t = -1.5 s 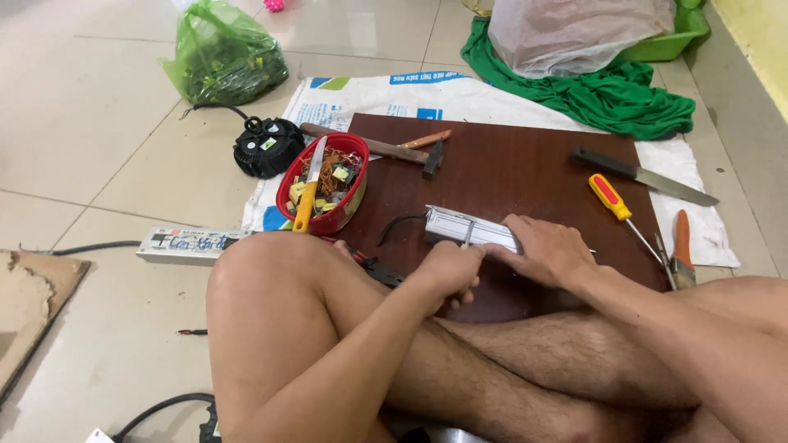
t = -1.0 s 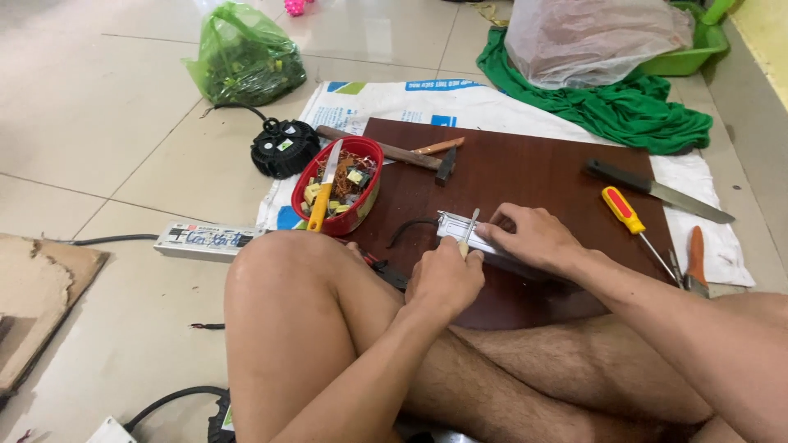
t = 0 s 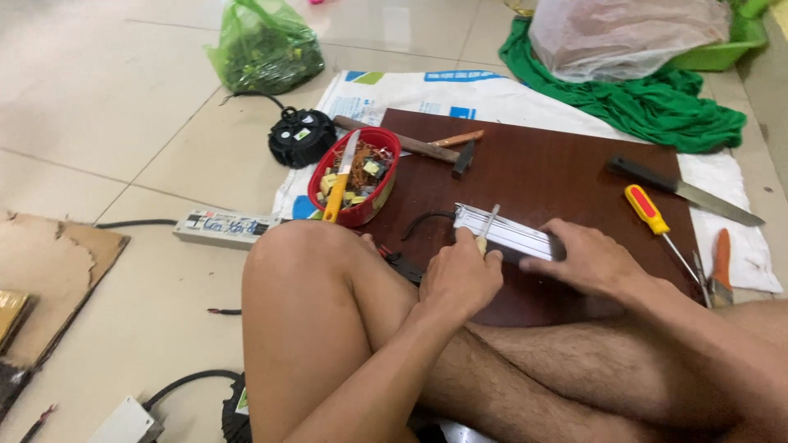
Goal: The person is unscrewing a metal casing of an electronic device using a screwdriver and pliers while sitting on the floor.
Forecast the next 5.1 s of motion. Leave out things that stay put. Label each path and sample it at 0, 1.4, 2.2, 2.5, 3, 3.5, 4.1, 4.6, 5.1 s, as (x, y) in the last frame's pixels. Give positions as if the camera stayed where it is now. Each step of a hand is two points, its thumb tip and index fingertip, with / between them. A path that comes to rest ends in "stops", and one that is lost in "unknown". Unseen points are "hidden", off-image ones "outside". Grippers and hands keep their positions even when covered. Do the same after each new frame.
left hand: (493, 256)/(471, 252) (484, 251)/(465, 264) (494, 242)/(484, 271) (488, 253)/(470, 266) (502, 263)/(474, 264) (506, 264)/(484, 260) (508, 262)/(483, 258) (509, 268)/(485, 263) (490, 266)/(470, 273)
right hand: (530, 264)/(545, 238) (521, 268)/(545, 256) (524, 267)/(544, 250) (526, 269)/(547, 252) (518, 262)/(547, 253) (514, 233)/(533, 245) (501, 234)/(517, 246) (511, 232)/(519, 243) (523, 257)/(540, 254)

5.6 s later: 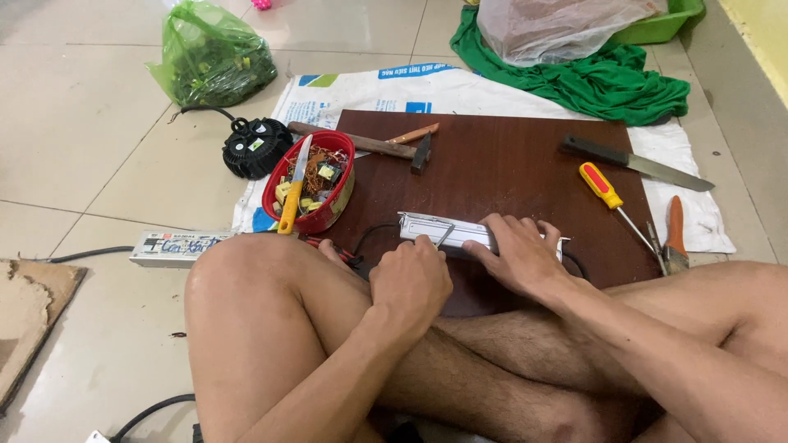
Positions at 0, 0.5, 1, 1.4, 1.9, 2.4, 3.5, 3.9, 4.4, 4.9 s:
flat screwdriver with pale handle: (435, 247) (449, 240) (427, 240) (432, 239) (432, 239) (446, 231) stops
left hand: (439, 259)/(421, 263) (450, 240)/(455, 268) (431, 246)/(413, 256) (433, 248)/(416, 257) (435, 247)/(418, 260) (451, 235)/(439, 254) (444, 244)/(427, 258) (435, 239)/(425, 258) (447, 236)/(437, 259) (448, 244)/(431, 257)
right hand: (470, 247)/(482, 232) (472, 239)/(483, 229) (467, 237)/(479, 225) (465, 238)/(478, 229) (465, 235)/(480, 227) (468, 227)/(482, 221) (467, 238)/(482, 226) stops

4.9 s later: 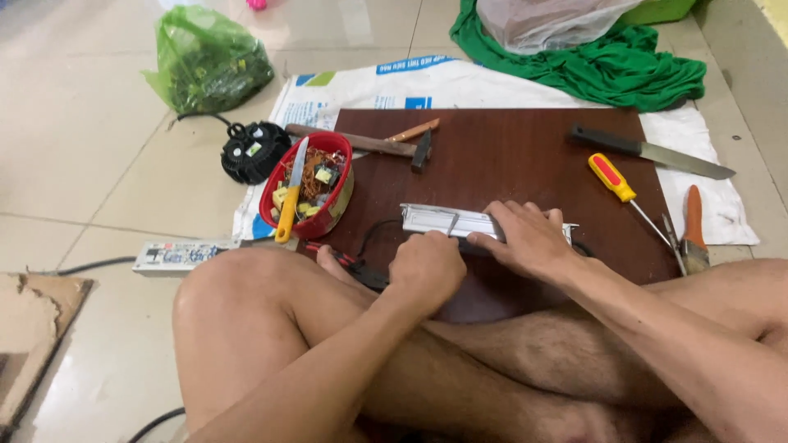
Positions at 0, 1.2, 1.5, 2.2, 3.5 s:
silver metal power supply casing: (483, 228) (485, 226) (488, 224) (481, 229) (457, 225)
flat screwdriver with pale handle: (446, 236) (449, 236) (428, 232) stops
left hand: (452, 245)/(434, 258) (444, 251)/(434, 261) (442, 242)/(421, 243) (439, 240)/(429, 235) (437, 236)/(419, 251)
right hand: (473, 237)/(487, 222) (467, 227)/(488, 221) (457, 210)/(494, 223) (494, 249)/(524, 223) (467, 249)/(488, 229)

